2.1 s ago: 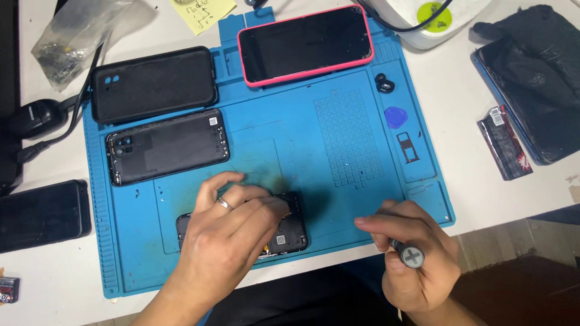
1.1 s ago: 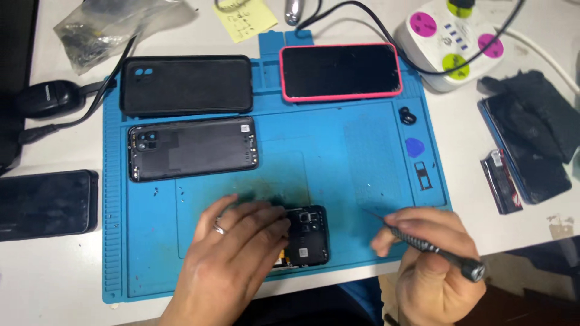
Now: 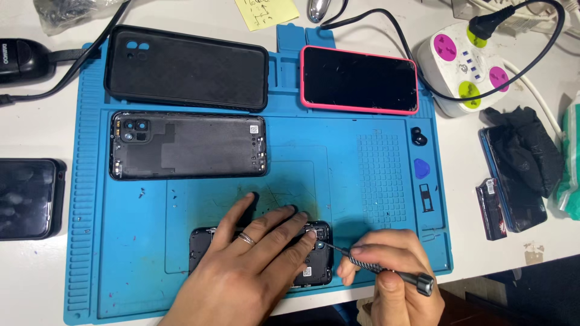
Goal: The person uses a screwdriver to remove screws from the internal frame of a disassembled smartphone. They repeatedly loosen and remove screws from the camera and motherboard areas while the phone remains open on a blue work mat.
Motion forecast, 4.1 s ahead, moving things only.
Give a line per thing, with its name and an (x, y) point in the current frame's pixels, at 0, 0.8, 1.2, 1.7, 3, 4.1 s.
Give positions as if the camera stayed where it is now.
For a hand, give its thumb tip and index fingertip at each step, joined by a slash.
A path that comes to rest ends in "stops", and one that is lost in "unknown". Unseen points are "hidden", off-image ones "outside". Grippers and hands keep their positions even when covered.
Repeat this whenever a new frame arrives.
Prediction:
gray precision screwdriver: (381, 270) (389, 270) (385, 265) (378, 264) (372, 239) (364, 249)
left hand: (304, 264)/(313, 235) (305, 266)/(310, 232) (305, 265)/(310, 232) (303, 267)/(309, 232) (292, 279)/(292, 241) (285, 276)/(285, 250)
right hand: (392, 268)/(356, 252) (404, 272)/(366, 250) (397, 268)/(361, 247) (386, 264)/(352, 246) (350, 235)/(362, 229) (361, 252)/(362, 244)

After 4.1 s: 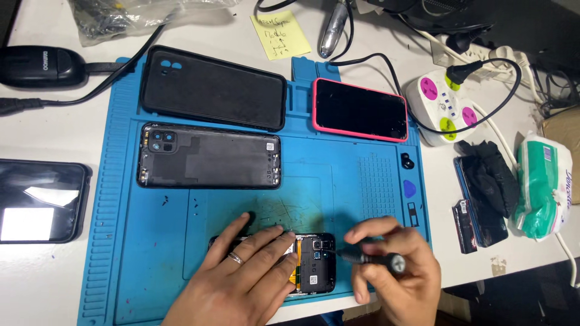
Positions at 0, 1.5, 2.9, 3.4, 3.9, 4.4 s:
gray precision screwdriver: (370, 259) (368, 262) (409, 236) (403, 246) (433, 264) (358, 315)
left hand: (295, 285)/(296, 260) (295, 286)/(296, 260) (178, 229)/(182, 220) (197, 215)/(193, 215) (236, 244)/(240, 246) (323, 283)/(325, 284)
right hand: (368, 261)/(367, 254) (361, 262)/(366, 259) (408, 222)/(427, 219) (397, 256)/(405, 230) (439, 271)/(420, 255) outside/(374, 312)

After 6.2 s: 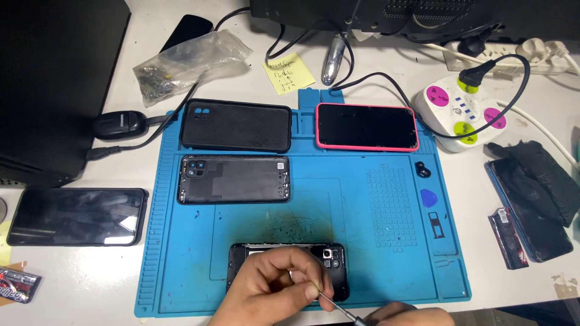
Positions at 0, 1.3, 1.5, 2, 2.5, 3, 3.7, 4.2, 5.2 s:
gray precision screwdriver: hidden (413, 257) (398, 243) (391, 244) (381, 248) (373, 238) (375, 239) (371, 243) (369, 239)
left hand: (318, 287)/(320, 288) (307, 303)/(301, 293) (309, 307)/(301, 299) (307, 306)/(300, 303) (309, 308)/(301, 303) (306, 308)/(299, 304) (302, 314)/(298, 299) (298, 307)/(306, 283) (295, 310)/(304, 280)

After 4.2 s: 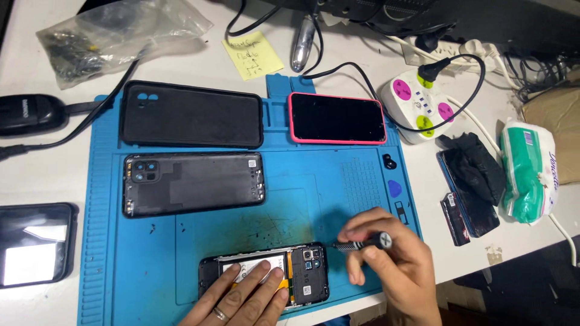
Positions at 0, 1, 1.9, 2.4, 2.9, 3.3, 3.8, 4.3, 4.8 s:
left hand: (282, 315)/(288, 289) (280, 320)/(288, 287) (276, 314)/(286, 289) (275, 317)/(287, 289) (275, 318)/(286, 289) outside/(286, 290) stops
right hand: (365, 248)/(357, 238) (363, 246)/(355, 234) (368, 242)/(354, 236) (373, 238)/(360, 234) (361, 249)/(355, 242) (344, 242)/(372, 243) (355, 256)/(342, 245) (343, 249)/(347, 240) (347, 245)/(358, 236)

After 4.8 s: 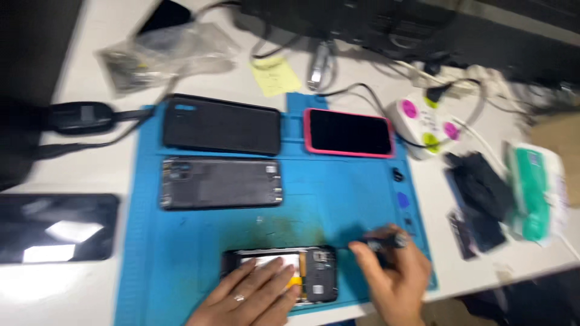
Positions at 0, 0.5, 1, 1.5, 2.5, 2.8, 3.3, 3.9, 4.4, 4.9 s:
gray precision screwdriver: (377, 244) (400, 243) (402, 250) (418, 262) (433, 272) (432, 274) (431, 273) (430, 273) (392, 280) (383, 281)
left hand: (294, 317)/(300, 288) (286, 324)/(299, 289) (199, 218)/(198, 226) (216, 225)/(214, 228) (356, 285)/(351, 285) (354, 289)/(351, 287) (353, 296)/(356, 288) (348, 312)/(354, 291) (322, 319)/(329, 299) (310, 325)/(321, 301)
right hand: (357, 248)/(367, 242) (393, 235)/(387, 237) (392, 245)/(388, 238) (413, 259)/(411, 251) (435, 274)/(420, 263) (433, 276)/(419, 265) (432, 274)/(420, 264) (432, 273)/(416, 262) (386, 287)/(380, 270) (375, 286)/(372, 272)

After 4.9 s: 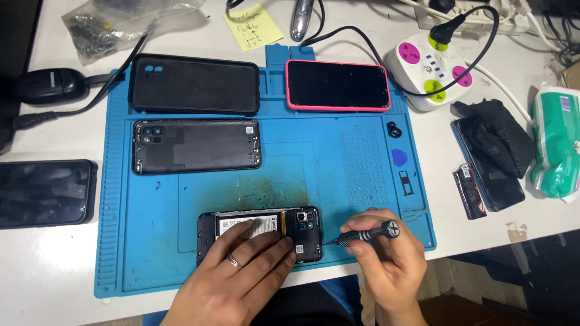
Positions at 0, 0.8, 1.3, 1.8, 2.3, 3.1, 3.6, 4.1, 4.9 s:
gray precision screwdriver: (362, 235) (351, 249) (346, 252) (347, 246) (356, 252) (358, 252) (353, 251) (398, 223) (407, 228)
left hand: (282, 279)/(295, 257) (276, 284)/(291, 260) (274, 287)/(289, 260) (272, 288)/(287, 261) (270, 283)/(283, 265) (274, 281)/(286, 260) (273, 279)/(283, 263) (153, 211)/(159, 206) (176, 204)/(174, 206)
right hand: (353, 240)/(353, 227) (355, 252)/(347, 239) (343, 257)/(349, 250) (349, 253)/(345, 244) (344, 254)/(351, 251) (344, 252)/(352, 249) (342, 254)/(344, 243) (398, 221)/(407, 216) (407, 229)/(409, 220)

